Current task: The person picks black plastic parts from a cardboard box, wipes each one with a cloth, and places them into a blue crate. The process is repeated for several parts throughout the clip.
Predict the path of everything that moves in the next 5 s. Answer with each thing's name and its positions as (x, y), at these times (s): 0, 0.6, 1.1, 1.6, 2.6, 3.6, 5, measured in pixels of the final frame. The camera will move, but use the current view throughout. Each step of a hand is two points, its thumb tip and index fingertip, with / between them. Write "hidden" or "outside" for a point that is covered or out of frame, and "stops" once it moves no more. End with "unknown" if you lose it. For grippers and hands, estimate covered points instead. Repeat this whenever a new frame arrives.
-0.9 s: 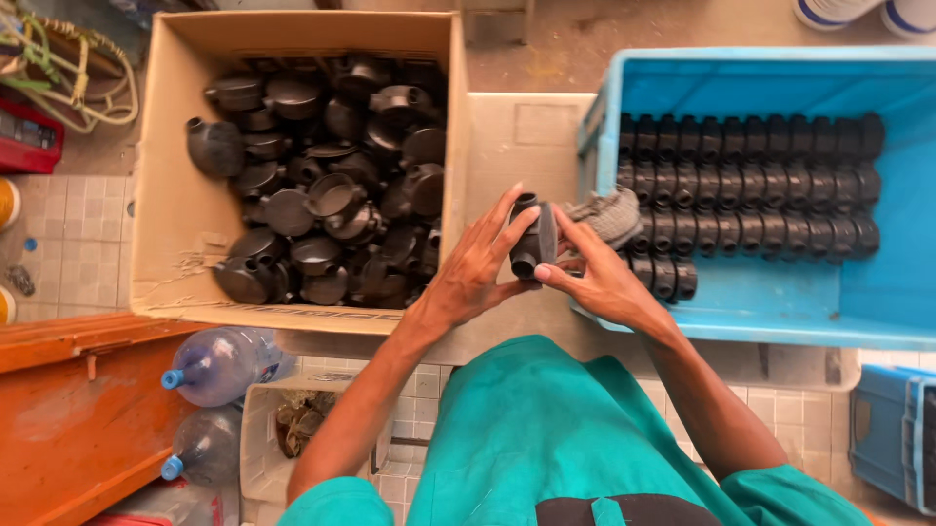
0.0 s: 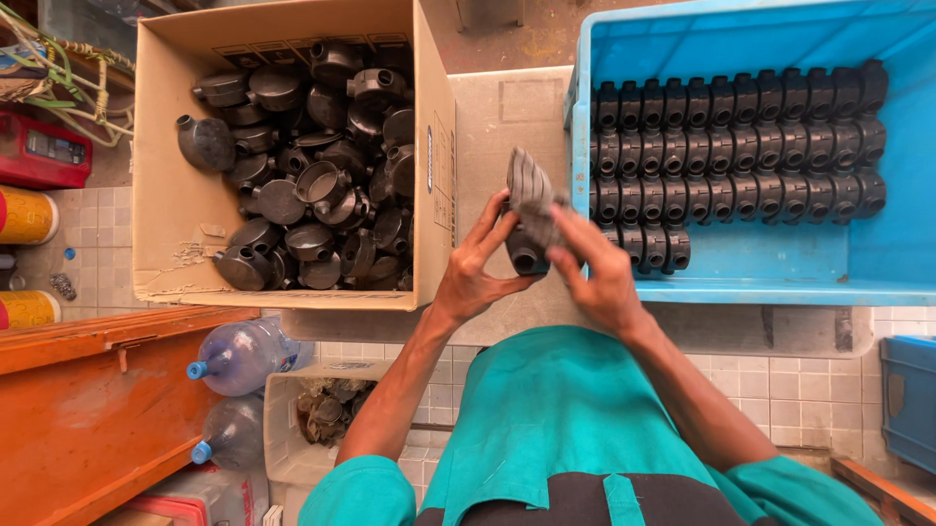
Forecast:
black round plastic part: (525, 250) (505, 234) (518, 235) (521, 239) (551, 241) (524, 251) (515, 239)
grey wiping cloth: (534, 197) (541, 224) (544, 194) (556, 224) (565, 222) (554, 215) (531, 215)
left hand: (546, 274)/(524, 211) (531, 276)/(501, 199) (538, 282)/(505, 199) (543, 285)/(520, 211) (550, 257)/(543, 210) (545, 277)/(537, 215) (542, 252)/(514, 202)
right hand: (546, 251)/(549, 209) (543, 265)/(549, 239) (551, 219)/(553, 194) (557, 256)/(563, 227) (526, 267)/(562, 207) (559, 253)/(565, 219) (544, 253)/(541, 232)

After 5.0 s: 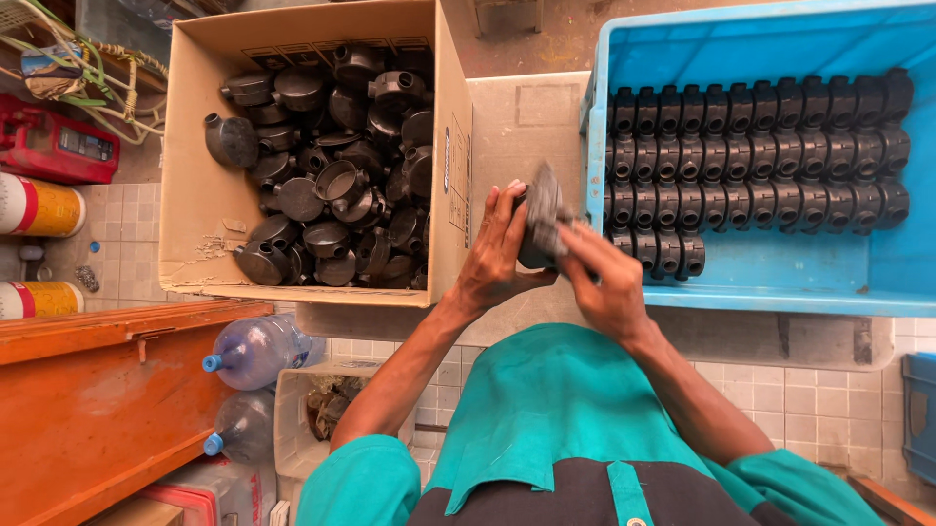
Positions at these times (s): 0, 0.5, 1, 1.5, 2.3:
black round plastic part: (531, 237) (537, 224) (555, 229) (533, 199) (563, 234)
grey wiping cloth: (547, 213) (562, 210) (589, 235) (564, 230) (616, 217)
left hand: (556, 251)/(531, 200) (552, 240)/(538, 188) (569, 259)/(543, 185) (559, 247)/(528, 173) (568, 271)/(560, 183)
right hand: (560, 252)/(556, 231) (560, 240)/(563, 214) (553, 259)/(573, 211) (577, 270)/(559, 262) (576, 250)/(613, 188)

